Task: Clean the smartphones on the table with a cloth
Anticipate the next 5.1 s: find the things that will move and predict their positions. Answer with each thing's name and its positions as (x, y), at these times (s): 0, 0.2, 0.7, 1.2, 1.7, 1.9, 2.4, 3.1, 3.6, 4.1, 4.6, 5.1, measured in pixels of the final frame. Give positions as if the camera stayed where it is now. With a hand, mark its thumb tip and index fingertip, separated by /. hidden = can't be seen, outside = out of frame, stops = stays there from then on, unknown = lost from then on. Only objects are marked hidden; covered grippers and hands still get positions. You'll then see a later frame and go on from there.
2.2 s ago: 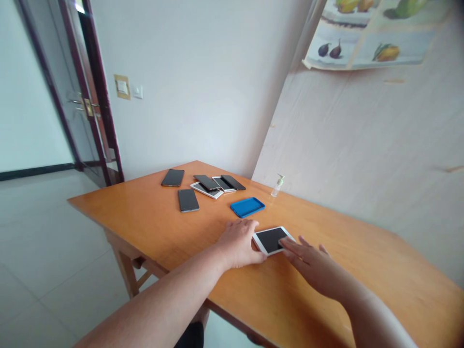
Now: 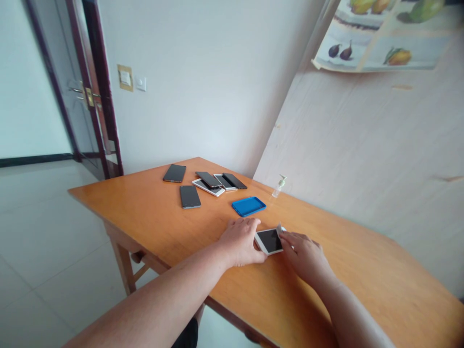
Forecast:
small white cleaning cloth: (281, 231) (268, 237) (271, 239) (272, 236) (275, 242) (274, 245) (279, 245) (266, 238) (270, 231) (270, 240) (274, 239) (269, 233)
left hand: (264, 256)/(261, 226) (266, 256)/(262, 228) (272, 247)/(269, 229) (261, 221)/(260, 232) (272, 244)/(266, 244) (262, 226)/(260, 235) (270, 235)/(266, 233) (267, 230)/(265, 239) (261, 226)/(261, 218) (267, 235)/(272, 240) (275, 237)/(273, 235) (267, 226)/(262, 228)
right hand: (283, 243)/(274, 238) (280, 245)/(270, 242) (280, 235)/(274, 235) (285, 229)/(279, 243) (285, 229)/(277, 244) (285, 229)/(276, 244) (288, 228)/(277, 238) (275, 239)/(272, 227) (278, 233)/(275, 239) (278, 233)/(272, 236) (279, 232)/(276, 240) (282, 229)/(282, 240)

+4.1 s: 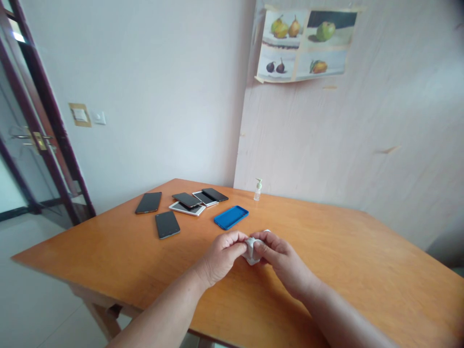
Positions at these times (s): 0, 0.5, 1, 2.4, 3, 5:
left hand: (248, 245)/(253, 249) (254, 245)/(253, 244) (246, 236)/(243, 239) (249, 246)/(248, 246) (251, 243)/(249, 246) (261, 254)/(247, 239)
right hand: (256, 241)/(253, 245) (257, 240)/(257, 247) (259, 235)/(264, 246) (254, 242)/(253, 246) (254, 239)/(255, 247) unknown

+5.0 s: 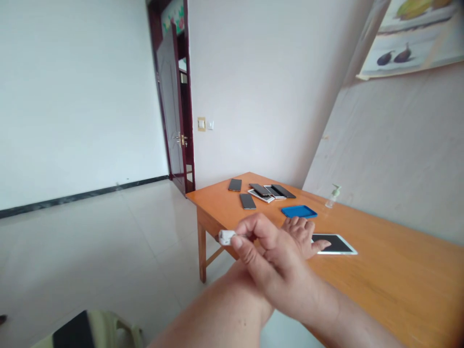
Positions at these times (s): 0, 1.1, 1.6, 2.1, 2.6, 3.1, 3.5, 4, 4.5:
small white cleaning cloth: (227, 237) (227, 253) (267, 259) (364, 224) (366, 235) (372, 248) (329, 240) (330, 241) (331, 244)
left hand: (326, 245)/(312, 230) (326, 242)/(309, 228) (321, 240)/(309, 230) (320, 239)/(309, 227) (318, 251)/(318, 228) (336, 256)/(332, 231) (334, 256)/(335, 232) stops
right hand: (239, 242)/(237, 244) (240, 261)/(238, 262) (279, 261)/(275, 268) (367, 226)/(368, 235) (370, 235)/(371, 244) (378, 247)/(378, 251) (337, 246)/(332, 246) (340, 245)/(334, 245) (340, 249)/(331, 247)

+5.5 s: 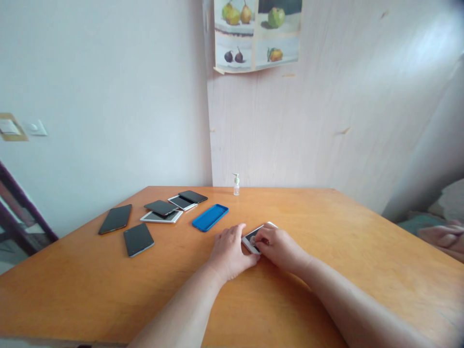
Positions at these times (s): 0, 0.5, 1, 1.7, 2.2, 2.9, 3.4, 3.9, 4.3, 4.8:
small white cleaning cloth: (253, 240) (256, 242) (266, 242) (256, 249) (253, 247) (268, 235) (265, 224) (273, 222) (254, 232) (262, 232)
right hand: (261, 243)/(257, 245) (263, 243)/(258, 248) (272, 242)/(270, 245) (263, 248)/(258, 249) (260, 247)/(253, 252) (271, 235)/(270, 240) (263, 237)/(258, 230) (267, 231)/(265, 224) (256, 244)/(248, 237) (263, 248)/(253, 243)

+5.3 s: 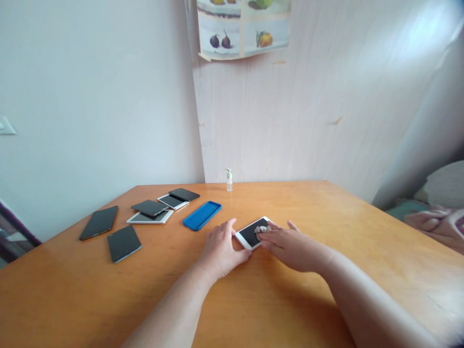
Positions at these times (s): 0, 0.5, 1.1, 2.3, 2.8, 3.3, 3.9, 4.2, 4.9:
small white cleaning cloth: (262, 230) (265, 229) (274, 224) (243, 233) (242, 229) (242, 233) (260, 225) (251, 233) (276, 226)
right hand: (265, 243)/(255, 241) (268, 240)/(260, 240) (274, 233)/(267, 231) (250, 245)/(239, 239) (247, 240)/(238, 234) (247, 244)/(238, 237) (260, 234)/(255, 229) (256, 247)/(246, 239) (275, 234)/(270, 235)

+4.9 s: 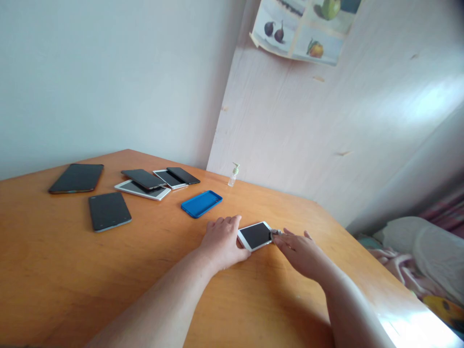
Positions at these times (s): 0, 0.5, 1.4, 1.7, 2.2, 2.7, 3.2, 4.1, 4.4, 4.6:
small white cleaning cloth: (276, 233) (272, 234) (254, 233) (252, 233) (256, 224) (251, 226) (258, 228) (271, 233) (264, 236) (274, 233)
right hand: (276, 241)/(267, 240) (272, 242)/(264, 242) (259, 242)/(248, 239) (257, 244)/(246, 239) (255, 234)/(248, 228) (253, 237)/(244, 230) (260, 240)/(251, 233) (273, 243)/(264, 240) (268, 249)/(258, 245) (274, 242)/(267, 241)

